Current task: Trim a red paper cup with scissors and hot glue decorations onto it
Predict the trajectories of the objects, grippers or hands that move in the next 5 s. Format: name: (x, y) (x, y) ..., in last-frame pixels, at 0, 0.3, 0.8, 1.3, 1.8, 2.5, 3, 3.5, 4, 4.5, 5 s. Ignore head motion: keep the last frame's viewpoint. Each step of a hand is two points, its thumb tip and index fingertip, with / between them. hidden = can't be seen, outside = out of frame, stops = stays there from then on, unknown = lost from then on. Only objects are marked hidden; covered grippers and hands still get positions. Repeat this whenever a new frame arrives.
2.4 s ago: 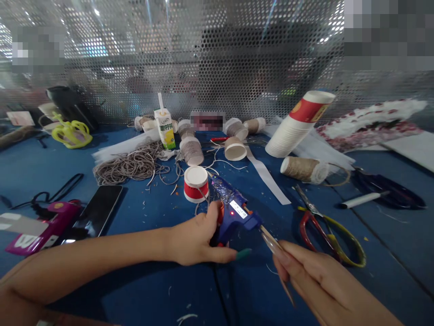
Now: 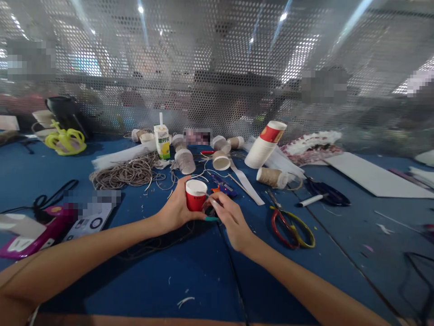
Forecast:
red and white paper cup: (196, 197) (198, 199) (201, 204) (203, 208) (203, 212) (202, 212) (203, 213) (202, 213) (203, 215) (198, 199) (196, 202)
left hand: (208, 217)/(191, 177) (209, 219)/(199, 183) (210, 226)/(203, 187) (210, 226)/(205, 189) (199, 209)/(206, 190) (209, 225)/(205, 190) (209, 229)/(207, 193) (207, 228)/(206, 192) (208, 228)/(207, 193) (206, 214)/(197, 180) (206, 215)/(198, 186)
right hand: (212, 201)/(208, 207) (213, 199)/(215, 213) (218, 195)/(218, 206) (220, 194)/(221, 206) (222, 194)/(219, 206) (221, 196)/(220, 208) (220, 196)/(220, 206) (220, 197)/(220, 207) (219, 198)/(219, 207) (231, 196)/(234, 187) (209, 208)/(206, 197)

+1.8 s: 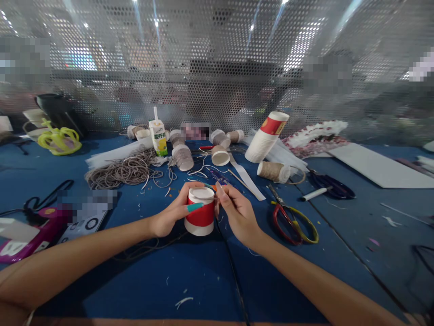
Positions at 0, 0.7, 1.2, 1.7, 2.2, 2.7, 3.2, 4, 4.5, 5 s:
red and white paper cup: (200, 211) (200, 210) (200, 212) (200, 212) (201, 213) (195, 197) stops
left hand: (196, 207)/(203, 188) (207, 224)/(203, 187) (207, 228)/(205, 190) (205, 227)/(204, 190) (206, 227)/(204, 190) (204, 212)/(194, 177) (204, 213)/(196, 184) (202, 209)/(195, 181) stops
right hand: (220, 192)/(218, 204) (219, 193)/(218, 206) (218, 193)/(218, 204) (218, 194)/(219, 205) (217, 196)/(217, 205) (230, 192)/(233, 184) (207, 206)/(204, 195) (226, 195)/(242, 165) (241, 179)/(237, 203) (233, 181)/(225, 202)

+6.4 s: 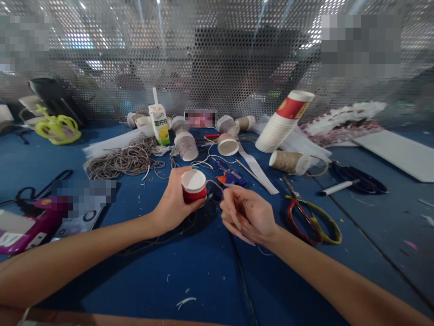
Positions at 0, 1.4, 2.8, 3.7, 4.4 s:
red and white paper cup: (194, 187) (196, 191) (207, 197) stops
length of jute twine: (212, 183) (215, 186) (227, 181) stops
left hand: (202, 197)/(192, 170) (203, 202)/(196, 167) (208, 215)/(210, 179) (206, 210)/(210, 177) (206, 210)/(210, 179)
right hand: (232, 184)/(237, 211) (232, 200)/(231, 199) (210, 114)/(221, 116) (211, 115)/(223, 118) (204, 117)/(217, 108)

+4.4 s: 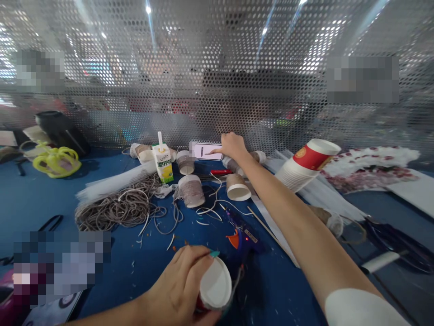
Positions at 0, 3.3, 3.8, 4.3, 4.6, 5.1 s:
red and white paper cup: (213, 286) (159, 314) stops
smartphone in a white case: (207, 151) (184, 215) (198, 218) (211, 216) (212, 220) (213, 219)
length of jute twine: (240, 274) outside stops
left hand: (211, 297)/(216, 258) (129, 171)/(150, 153) (145, 171)/(162, 152) (174, 181)/(179, 152) (160, 170)/(178, 153) (182, 184)/(182, 152)
right hand: (208, 150)/(221, 141) (231, 209)/(215, 202) (260, 199)/(224, 199) (272, 188)/(232, 201) (281, 188)/(234, 199) (288, 189)/(241, 201)

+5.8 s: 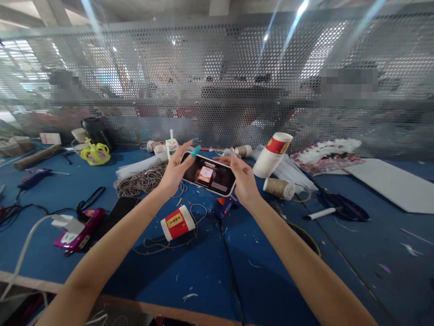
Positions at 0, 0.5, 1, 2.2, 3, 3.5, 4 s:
smartphone in a white case: (209, 174) (214, 175) (212, 172) (214, 171) (211, 150) (210, 147) (211, 145)
left hand: (198, 158)/(196, 146) (211, 184)/(200, 149) (209, 182)/(196, 142) (206, 185)/(199, 145) (194, 166)/(170, 128) (190, 162)/(180, 135) (193, 226)/(195, 194)
right hand: (236, 153)/(221, 159) (253, 148)/(228, 157) (238, 154)/(228, 154) (225, 172)/(227, 152) (213, 136)/(215, 146) (211, 141)/(212, 139) (215, 135)/(219, 133)

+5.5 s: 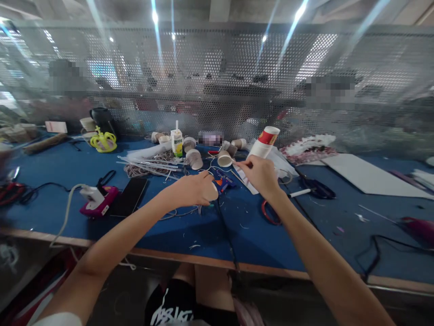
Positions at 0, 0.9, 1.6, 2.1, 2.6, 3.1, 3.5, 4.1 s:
red and white paper cup: (211, 191) hidden (192, 184) stops
length of jute twine: (180, 213) hidden (197, 216) (181, 211) (178, 212) (189, 207) (197, 203) hidden
left hand: (209, 202)/(214, 180) (212, 200)/(224, 176) (200, 205)/(209, 213) (199, 194)/(199, 198) (194, 199)/(190, 201) (192, 204)/(184, 206) (190, 203)/(185, 208) (201, 200)/(201, 189)
right hand: (236, 162)/(243, 168) (271, 178)/(208, 194) (228, 231)/(206, 210) (246, 204)/(218, 198) (240, 184)/(237, 169) (226, 186)/(222, 176) (233, 183)/(232, 183) (232, 186)/(238, 198)

